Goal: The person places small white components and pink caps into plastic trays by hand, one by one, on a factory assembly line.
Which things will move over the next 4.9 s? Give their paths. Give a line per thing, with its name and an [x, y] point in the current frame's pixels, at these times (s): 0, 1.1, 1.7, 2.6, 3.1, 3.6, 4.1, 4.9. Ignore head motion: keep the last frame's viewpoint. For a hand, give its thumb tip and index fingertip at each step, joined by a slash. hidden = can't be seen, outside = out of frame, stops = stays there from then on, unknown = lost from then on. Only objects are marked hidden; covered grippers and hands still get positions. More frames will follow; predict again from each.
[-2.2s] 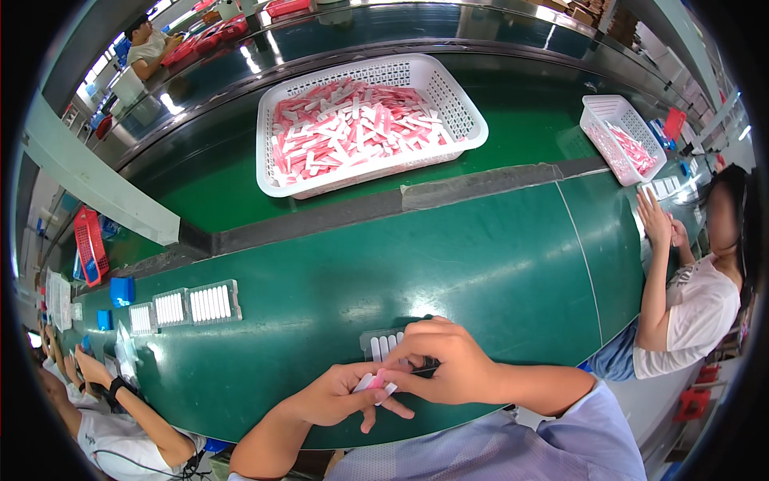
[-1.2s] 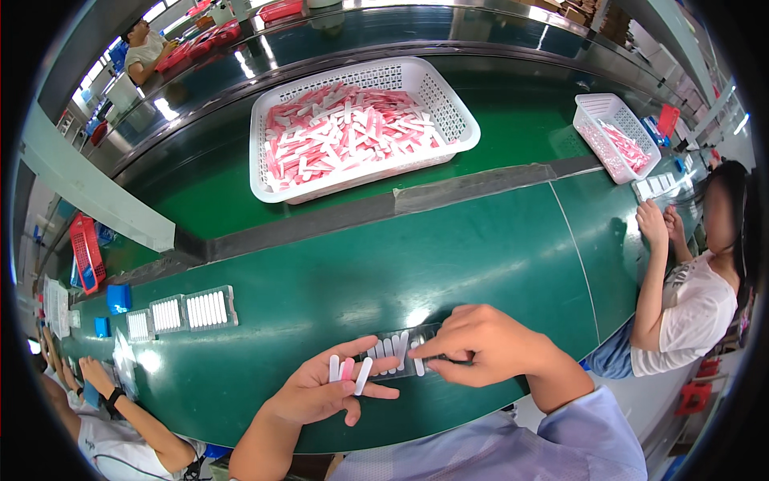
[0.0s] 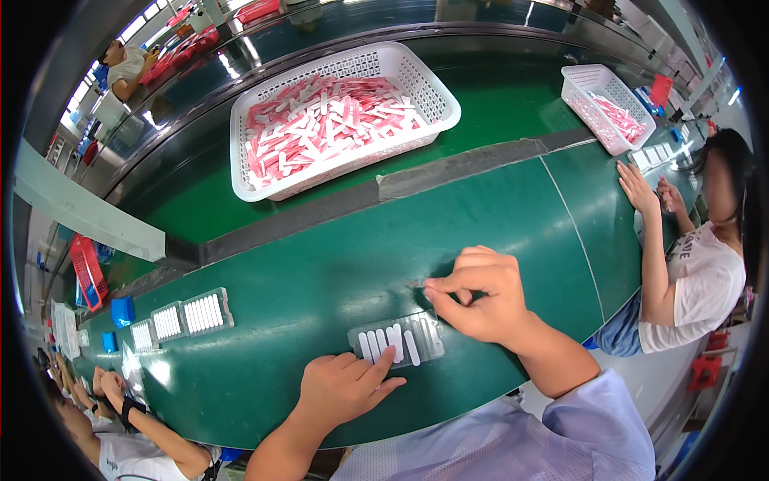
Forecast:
small bunch of pink-and-white pieces: hidden hidden hidden [393, 387] [362, 385] [322, 366] [336, 362] [340, 365]
pink-and-white piece: hidden hidden hidden [405, 391] [439, 304] [444, 282] [452, 277] [426, 336]
left hand: [398, 381]/[394, 353] [402, 372]/[394, 350] [400, 371]/[396, 345] [399, 390]/[421, 357] [378, 391]/[392, 393] [343, 355]/[350, 350] [374, 369]/[354, 331] [383, 377]/[357, 327]
right hand: [434, 290]/[439, 294] [439, 375]/[423, 342] [444, 362]/[420, 328] [422, 383]/[406, 374] [455, 302]/[458, 307] [460, 294]/[448, 287] [471, 280]/[459, 286] [431, 335]/[414, 302]

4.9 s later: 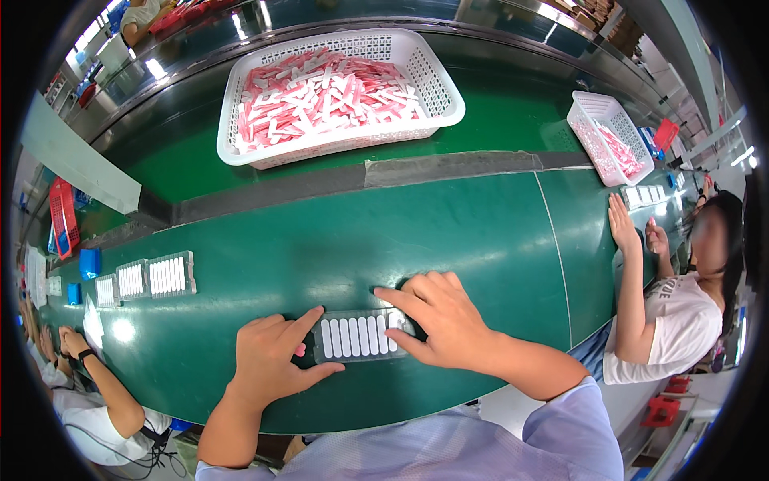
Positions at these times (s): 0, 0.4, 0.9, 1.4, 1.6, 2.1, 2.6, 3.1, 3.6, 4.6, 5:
clear plastic slotted tray: [362, 335] [357, 341] [375, 382] [377, 380] [381, 379] [385, 349] [249, 290] [191, 287] [190, 279] stops
left hand: [342, 368]/[322, 313] [342, 367]/[319, 324] [360, 400]/[338, 341] [344, 359]/[326, 330] [347, 357]/[333, 332] [359, 375]/[360, 371] [371, 365]/[366, 360] [363, 341]/[357, 333] [333, 324]/[331, 311] [384, 115]/[396, 89] [407, 127]/[388, 82]
right hand: [397, 333]/[384, 297] [408, 344]/[387, 302] [388, 384]/[350, 362] [399, 405]/[356, 393] [406, 401]/[353, 389] [405, 375]/[362, 346] [293, 267]/[249, 271] [224, 250]/[187, 264] [296, 196]/[276, 170] [450, 88]/[454, 107] [447, 92]/[450, 109]

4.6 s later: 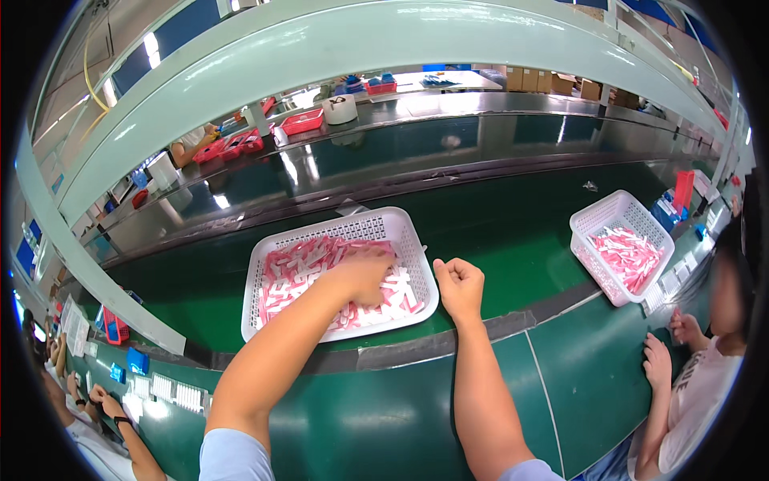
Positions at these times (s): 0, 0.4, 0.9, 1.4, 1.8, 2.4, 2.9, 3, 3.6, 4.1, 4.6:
left hand: [386, 294]/[397, 265] [409, 301]/[394, 255] [394, 304]/[387, 260] [392, 307]/[394, 265] [390, 323]/[394, 279] [394, 303]/[397, 276] [392, 320]/[405, 276] [397, 319]/[407, 276] [408, 311]/[415, 281] [400, 319]/[407, 276] [398, 314]/[411, 287]

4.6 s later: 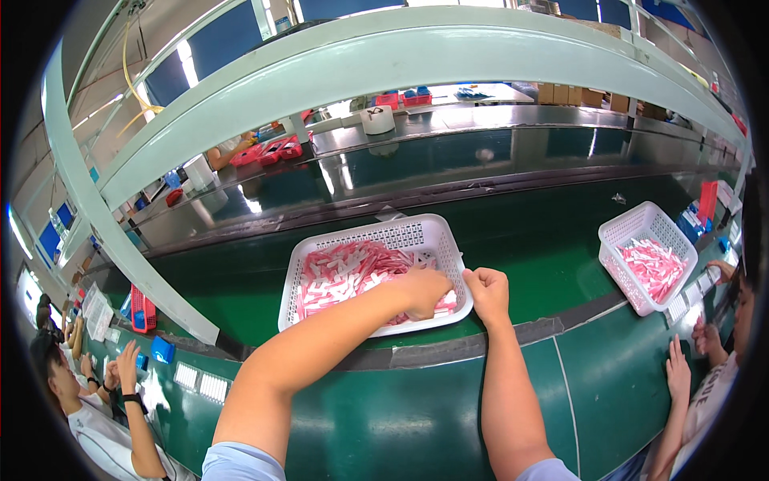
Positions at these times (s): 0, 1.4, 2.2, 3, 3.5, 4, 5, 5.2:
large handful of pink-and-white pieces: hidden [436, 294] [438, 295] [409, 262] [397, 280] [376, 271] hidden hidden
left hand: [427, 317]/[440, 291] [424, 318]/[438, 284] [430, 309]/[433, 296] [417, 275]/[416, 272] [380, 285]/[383, 276] [380, 287]/[370, 284] [341, 474]/[343, 450] outside/[355, 468]
right hand: [465, 273]/[471, 290] [460, 272]/[464, 286] [460, 273]/[464, 287] [458, 273]/[461, 286] [461, 271]/[465, 285] [481, 261]/[483, 278] [291, 473]/[267, 453] outside/[274, 471]

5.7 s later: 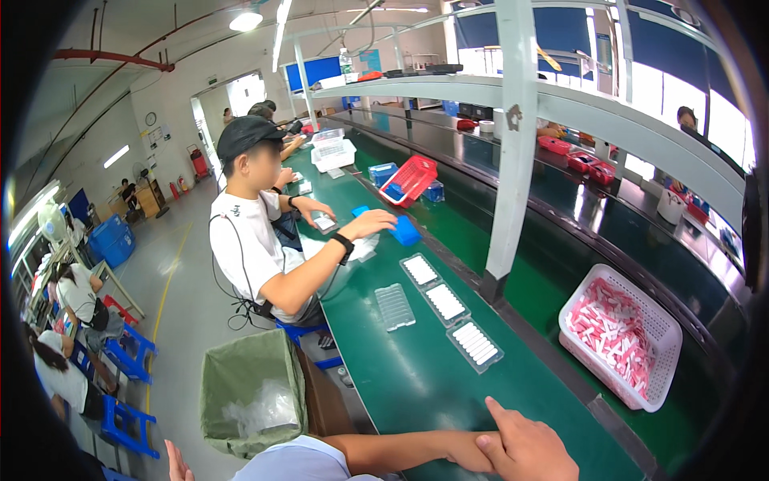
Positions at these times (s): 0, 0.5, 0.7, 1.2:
large handful of pink-and-white pieces: hidden [492, 417] [481, 419] [484, 443]
left hand: [511, 463]/[525, 461] [519, 399]/[505, 418] [513, 406]/[497, 422] [506, 446]/[495, 448]
right hand: [489, 439]/[495, 402] [473, 447]/[511, 375] [484, 439]/[502, 386] [462, 463]/[478, 406]

